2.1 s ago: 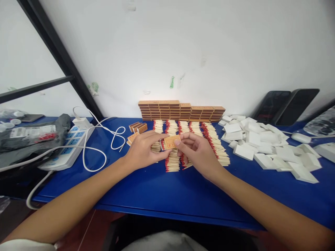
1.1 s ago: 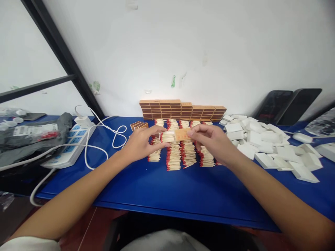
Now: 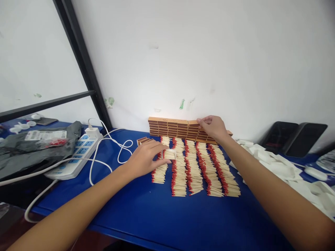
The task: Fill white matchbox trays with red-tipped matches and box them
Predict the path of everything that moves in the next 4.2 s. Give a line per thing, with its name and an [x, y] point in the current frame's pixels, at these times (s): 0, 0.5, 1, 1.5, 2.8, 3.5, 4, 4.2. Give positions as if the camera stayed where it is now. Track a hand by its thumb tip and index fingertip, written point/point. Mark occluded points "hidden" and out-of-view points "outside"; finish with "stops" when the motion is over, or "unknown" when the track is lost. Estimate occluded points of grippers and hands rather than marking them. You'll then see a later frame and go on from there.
white matchbox tray: [169, 154] [170, 154] [165, 153] [164, 158] [163, 157] [207, 124] hidden hidden
bunch of red-tipped matches: [169, 154] [170, 154] [165, 153] [164, 159] [162, 164] stops
left hand: [171, 163]/[169, 150] [171, 163]/[170, 150] [165, 159]/[166, 147] [166, 158]/[165, 140] [157, 140]/[157, 136] [154, 144]/[145, 147] [151, 158]/[139, 154] [152, 156]/[143, 151]
right hand: [197, 120]/[200, 123] [193, 124]/[196, 125] [168, 152]/[172, 155] [167, 158]/[170, 161] [169, 159]/[168, 157] [214, 127]/[214, 128] unknown

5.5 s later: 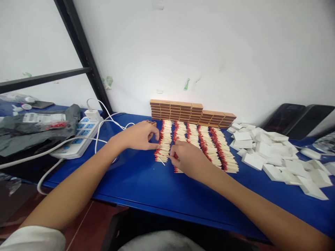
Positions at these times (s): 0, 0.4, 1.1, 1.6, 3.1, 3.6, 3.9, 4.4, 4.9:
orange matchbox sleeve: hidden hidden hidden hidden hidden [144, 129] [144, 129] [147, 133] [178, 138]
left hand: [159, 148]/[155, 142] [158, 152]/[154, 146] [156, 148]/[153, 146] [157, 149]/[154, 145] [162, 160]/[154, 152] [153, 129]/[146, 124] [155, 126]/[147, 123] [147, 139]/[142, 135] [175, 146]/[176, 135]
right hand: [175, 156]/[174, 161] [174, 152]/[174, 156] [165, 157]/[167, 156] [166, 160]/[168, 159] [184, 164]/[186, 159] [190, 142]/[192, 145] [189, 142]/[192, 146] [188, 143]/[190, 146] [183, 138]/[187, 138]

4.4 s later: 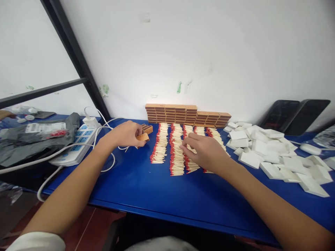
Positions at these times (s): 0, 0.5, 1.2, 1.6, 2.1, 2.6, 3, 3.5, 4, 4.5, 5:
orange matchbox sleeve: [143, 137] [171, 141] [174, 138] [191, 130] [197, 152] [201, 152] [228, 140] [221, 143] stops
white matchbox tray: hidden hidden [163, 140] [169, 134] [176, 142] [180, 146] [211, 133] [203, 130] stops
bunch of red-tipped matches: hidden hidden [163, 140] [169, 134] [176, 143] [180, 146] [211, 133] [203, 132] [203, 138] stops
left hand: [143, 143]/[138, 140] [169, 149]/[169, 138] [171, 148]/[171, 134] [170, 142]/[168, 131] [173, 150]/[174, 136] [174, 155]/[177, 136] [172, 148]/[173, 135] [171, 147]/[172, 138] [172, 147]/[172, 140] stops
right hand: [182, 145]/[185, 148] [174, 141]/[180, 140] [177, 138]/[180, 142] [192, 129]/[196, 134] [183, 142]/[181, 141] [186, 143]/[186, 145] [211, 131]/[213, 133] [207, 134]/[208, 137] [208, 135]/[209, 137] [209, 133]/[209, 133] [210, 132]/[209, 132]

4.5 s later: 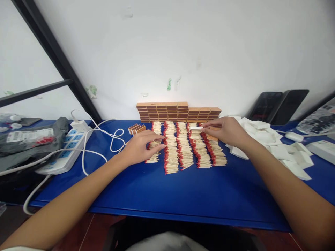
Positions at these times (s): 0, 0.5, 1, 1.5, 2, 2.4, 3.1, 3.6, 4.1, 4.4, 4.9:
orange matchbox sleeve: [213, 137] [211, 136] [211, 136] [234, 124] [269, 120] [267, 124] [223, 130] [191, 158] [188, 157] [187, 159] [198, 145]
white matchbox tray: [196, 128] [195, 127] [195, 127] [220, 115] [255, 110] [255, 120] hidden hidden hidden hidden hidden
orange matchbox sleeve: [130, 143] [130, 143] [130, 143] [130, 143] [130, 143] [130, 143] [133, 143] [165, 145] [170, 142] [172, 143] [183, 131]
white matchbox tray: hidden hidden hidden hidden hidden hidden hidden [171, 144] [166, 144] [162, 145] [163, 137]
left hand: [165, 146]/[165, 139] [164, 147]/[164, 140] [164, 147]/[165, 140] [164, 147]/[165, 141] [164, 148]/[165, 142] [139, 128]/[134, 124] [136, 148]/[126, 142] [162, 152]/[163, 142] [167, 151]/[167, 138] [168, 151]/[169, 137] [164, 145]/[162, 131]
right hand: [201, 129]/[201, 129] [202, 127]/[201, 127] [202, 128]/[201, 128] [228, 114]/[230, 116] [263, 113]/[267, 116] [261, 116]/[266, 119] [216, 117]/[218, 124] [177, 142]/[180, 148] [174, 144]/[179, 146] [174, 144]/[177, 148] [187, 131]/[192, 137]

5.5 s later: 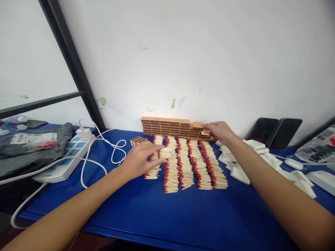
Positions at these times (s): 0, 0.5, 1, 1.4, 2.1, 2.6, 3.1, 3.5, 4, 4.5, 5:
orange matchbox sleeve: [206, 132] [201, 129] [200, 124] [199, 124] stops
white matchbox tray: [165, 153] [165, 154] [165, 156] [166, 157] [166, 155] [165, 153] [164, 154] [169, 146] [171, 143] [170, 142] [174, 136]
bunch of red-tipped matches: [165, 153] [165, 155] [165, 156] [166, 157] [166, 156] [165, 154] [165, 155] [170, 146] [171, 149] stops
left hand: [166, 162]/[164, 148] [166, 164]/[165, 150] [166, 165]/[166, 151] [167, 166]/[166, 152] [166, 165]/[165, 151] [165, 163]/[164, 149] [165, 165]/[165, 149] [163, 157]/[162, 141] [154, 146]/[152, 137] [154, 145]/[152, 137] [149, 143]/[149, 135]
right hand: [199, 125]/[204, 129] [197, 125]/[200, 128] [194, 124]/[198, 122] [197, 126]/[200, 122] [193, 124]/[197, 124] [195, 123]/[196, 121] [167, 151]/[170, 155] [173, 145]/[174, 148] [174, 146]/[177, 147] [176, 144]/[176, 143] [182, 138]/[179, 137]

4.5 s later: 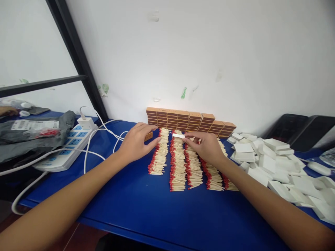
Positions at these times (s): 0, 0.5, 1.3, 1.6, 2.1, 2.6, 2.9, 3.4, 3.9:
white matchbox tray: [178, 136] [183, 129] [284, 146] stops
orange matchbox sleeve: hidden [147, 136] [147, 135] [149, 138] [164, 140] [183, 155] [183, 154] [218, 126] [219, 121]
white matchbox tray: hidden hidden hidden hidden hidden hidden [170, 156] [170, 146] [168, 145]
bunch of red-tipped matches: hidden hidden hidden hidden hidden hidden [170, 156] [170, 146] [168, 145]
left hand: [159, 138]/[158, 129] [155, 136]/[154, 128] [150, 137]/[149, 133] [151, 139]/[151, 137] [164, 135]/[162, 136] [182, 166]/[180, 148] [180, 163]/[180, 147] [173, 155]/[168, 140] [171, 154]/[166, 141]
right hand: [184, 139]/[183, 137] [191, 132]/[188, 131] [288, 141]/[288, 143] [273, 133]/[273, 135] [214, 140]/[210, 138] [188, 156]/[191, 154] [186, 158]/[184, 160] [219, 127]/[222, 130] [219, 120]/[226, 122]

